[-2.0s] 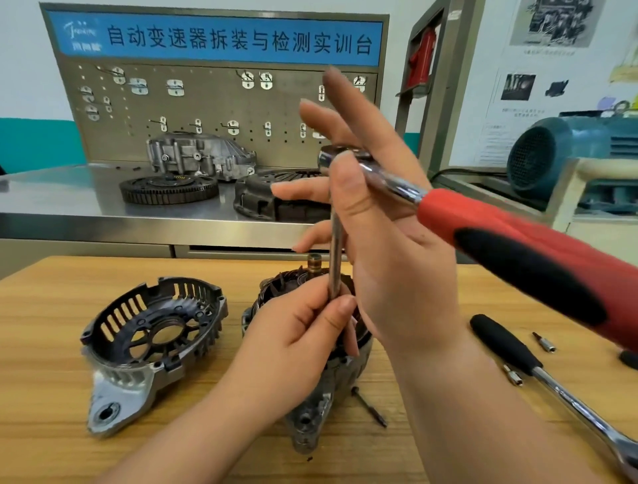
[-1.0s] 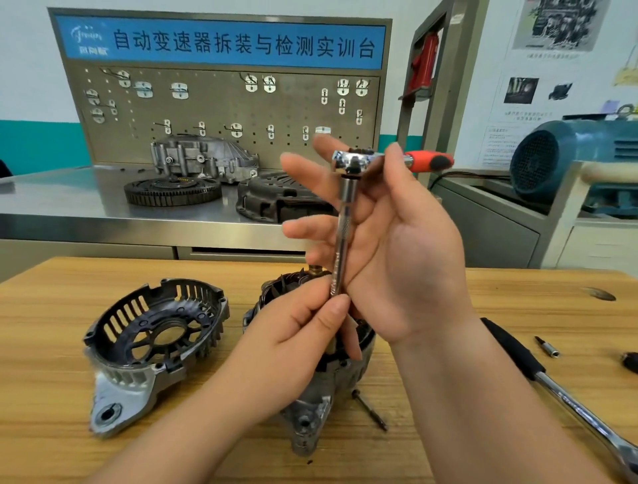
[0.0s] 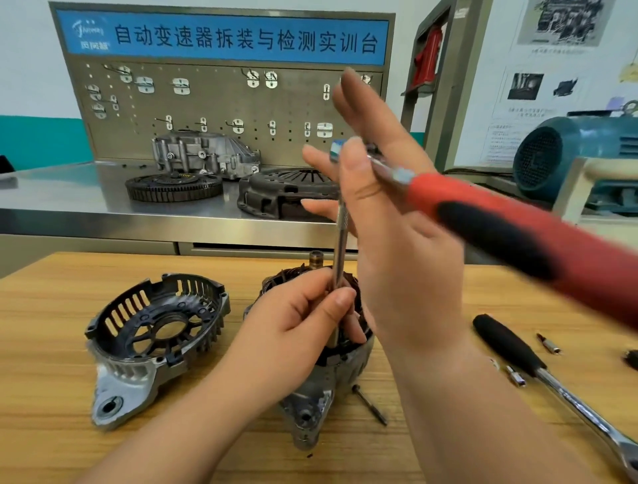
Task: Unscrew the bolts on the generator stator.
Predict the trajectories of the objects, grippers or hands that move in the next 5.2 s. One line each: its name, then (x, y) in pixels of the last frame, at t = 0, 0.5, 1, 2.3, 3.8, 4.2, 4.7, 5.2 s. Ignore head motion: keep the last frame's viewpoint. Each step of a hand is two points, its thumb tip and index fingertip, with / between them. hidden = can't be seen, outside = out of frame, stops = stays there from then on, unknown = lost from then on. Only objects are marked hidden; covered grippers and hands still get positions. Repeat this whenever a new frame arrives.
red-handled ratchet wrench with extension bar: (401, 177) (413, 174) (416, 154) (376, 149) (414, 165) (382, 152) (420, 155) (403, 168)
left hand: (360, 280)/(366, 303) (354, 296)/(375, 314) (353, 287)/(367, 301) (355, 286)/(366, 304) (351, 285)/(361, 303) (353, 280)/(363, 301) (351, 276)/(366, 292) (349, 280)/(362, 288)
right hand: (338, 145)/(335, 76) (337, 154)/(344, 85) (381, 137)/(320, 123) (376, 133)/(302, 133) (338, 143)/(330, 89) (382, 134)/(305, 134) (382, 127)/(326, 107) (334, 146)/(321, 89)

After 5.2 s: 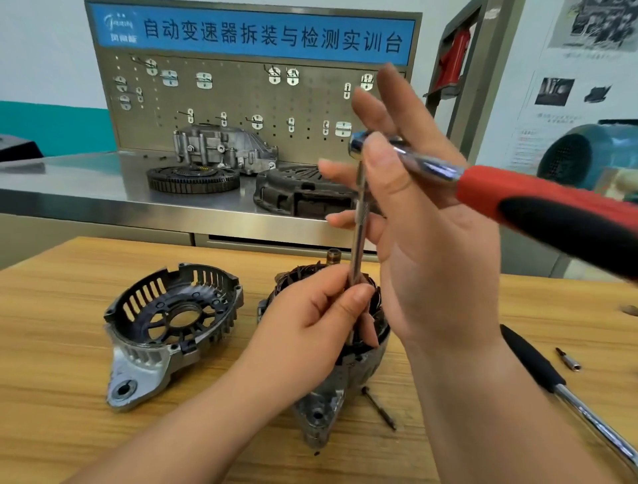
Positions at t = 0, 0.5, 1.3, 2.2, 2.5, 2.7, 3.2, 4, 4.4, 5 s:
red-handled ratchet wrench with extension bar: (434, 169) (435, 143) (434, 172) (406, 147) (441, 155) (444, 152) (453, 163) (452, 153) (445, 165) (443, 147)
left hand: (369, 280)/(380, 290) (365, 286)/(377, 289) (367, 287)/(383, 309) (368, 286)/(386, 303) (369, 278)/(381, 294) (373, 278)/(382, 303) (375, 284)/(382, 289) (369, 281)/(392, 301) (372, 287)/(388, 298) (371, 289)/(389, 294)
right hand: (366, 142)/(355, 84) (402, 140)/(353, 117) (373, 137)/(392, 55) (404, 136)/(329, 149) (372, 147)/(359, 107) (409, 124)/(355, 113) (394, 136)/(382, 81) (407, 126)/(358, 107) (369, 141)/(372, 88) (385, 137)/(362, 105)

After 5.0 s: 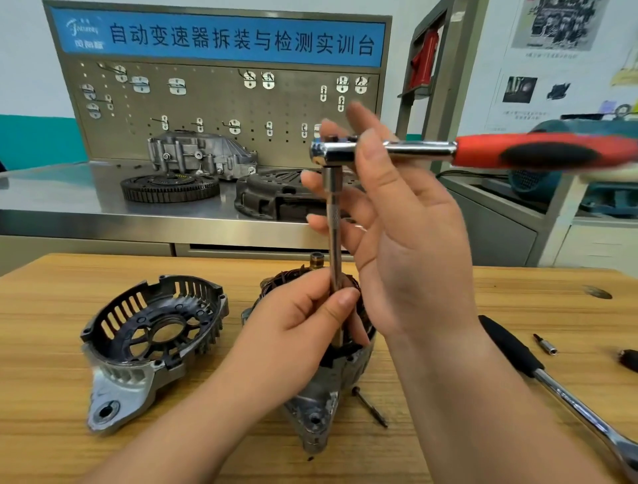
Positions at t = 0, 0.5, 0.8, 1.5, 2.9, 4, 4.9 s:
red-handled ratchet wrench with extension bar: (414, 150) (408, 145) (419, 152) (414, 152) (388, 151) (424, 155) (408, 143)
left hand: (354, 291)/(372, 294) (351, 288)/(368, 309) (355, 282)/(372, 299) (357, 287)/(371, 300) (356, 287)/(368, 312) (357, 283)/(376, 300) (356, 291)/(369, 299)
right hand: (357, 143)/(333, 112) (367, 132)/(333, 115) (374, 131)/(335, 105) (381, 131)/(317, 139) (386, 131)/(325, 132) (391, 129)/(331, 123) (378, 135)/(328, 147)

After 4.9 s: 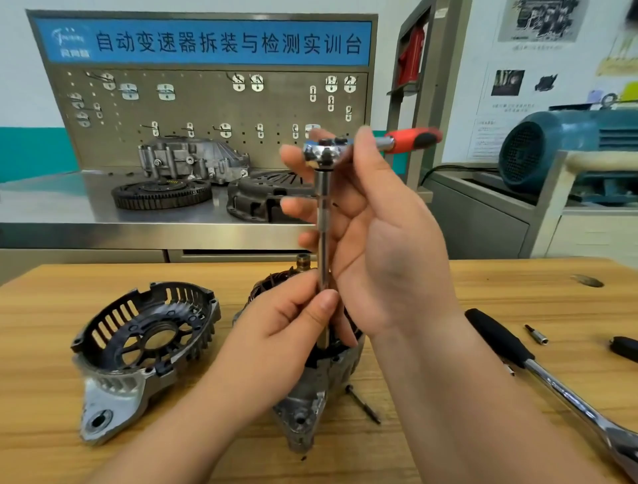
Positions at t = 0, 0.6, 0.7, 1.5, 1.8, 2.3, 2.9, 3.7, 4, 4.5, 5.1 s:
red-handled ratchet wrench with extension bar: (381, 143) (356, 148) (374, 137) (395, 159) (388, 149) (401, 156) (396, 152) (391, 149) (396, 161) (390, 146) (394, 147)
left hand: (339, 290)/(353, 297) (336, 291)/(352, 301) (344, 289)/(352, 301) (336, 286)/(351, 296) (336, 288)/(358, 292) (339, 290)/(354, 302) (340, 296)/(357, 293) (335, 293)/(357, 299) (338, 293)/(350, 311) (342, 293)/(351, 311) (340, 295)/(351, 320)
right hand: (350, 135)/(301, 149) (358, 138)/(281, 159) (348, 139)/(298, 138) (327, 148)/(312, 110) (356, 130)/(292, 136) (347, 138)/(314, 98) (340, 136)/(311, 100) (362, 135)/(296, 141) (327, 146)/(314, 90) (343, 136)/(297, 115) (353, 135)/(299, 127)

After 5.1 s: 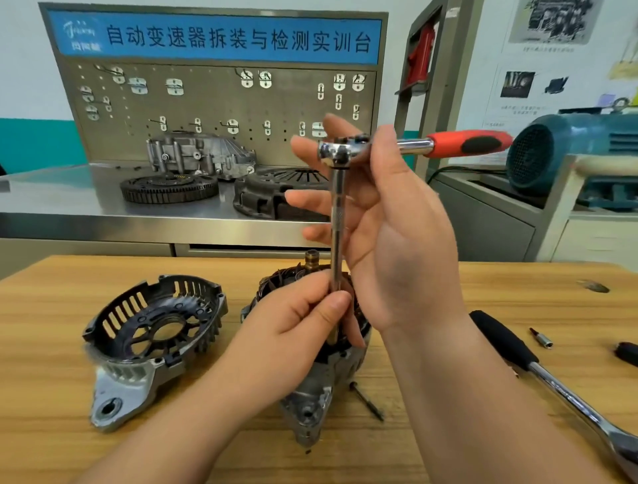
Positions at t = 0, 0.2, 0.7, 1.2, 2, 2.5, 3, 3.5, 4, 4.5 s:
red-handled ratchet wrench with extension bar: (409, 146) (397, 162) (405, 145) (386, 152) (387, 135) (411, 153) (413, 157) (394, 162) (387, 134) (400, 148)
left hand: (350, 291)/(360, 317) (347, 290)/(359, 310) (350, 293)/(365, 307) (345, 289)/(364, 307) (357, 298)/(371, 294) (348, 289)/(369, 286) (352, 293)/(364, 307) (353, 297)/(364, 301) (349, 296)/(362, 307) (345, 283)/(363, 296)
right hand: (370, 134)/(316, 124) (335, 148)/(330, 89) (366, 132)/(318, 119) (386, 130)/(314, 131) (365, 121)/(305, 132) (378, 128)/(323, 123) (357, 130)/(338, 94) (333, 146)/(317, 91) (368, 128)/(304, 126) (376, 132)/(307, 126)

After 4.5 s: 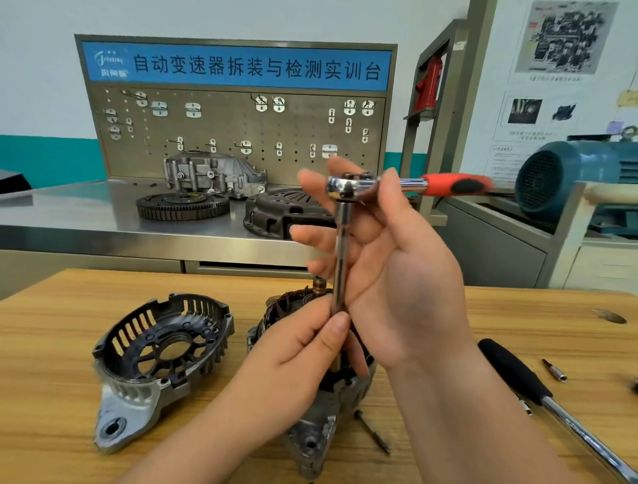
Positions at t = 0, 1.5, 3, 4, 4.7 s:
red-handled ratchet wrench with extension bar: (407, 185) (410, 183) (420, 192) (411, 195) (403, 203)
left hand: (352, 312)/(370, 325) (351, 313)/(362, 335) (353, 318)/(370, 341) (351, 319)/(364, 328) (353, 317)/(366, 332)
right hand: (384, 172)/(318, 162) (371, 170)/(326, 155) (382, 172)/(334, 157) (351, 182)/(334, 143) (347, 182)/(347, 122)

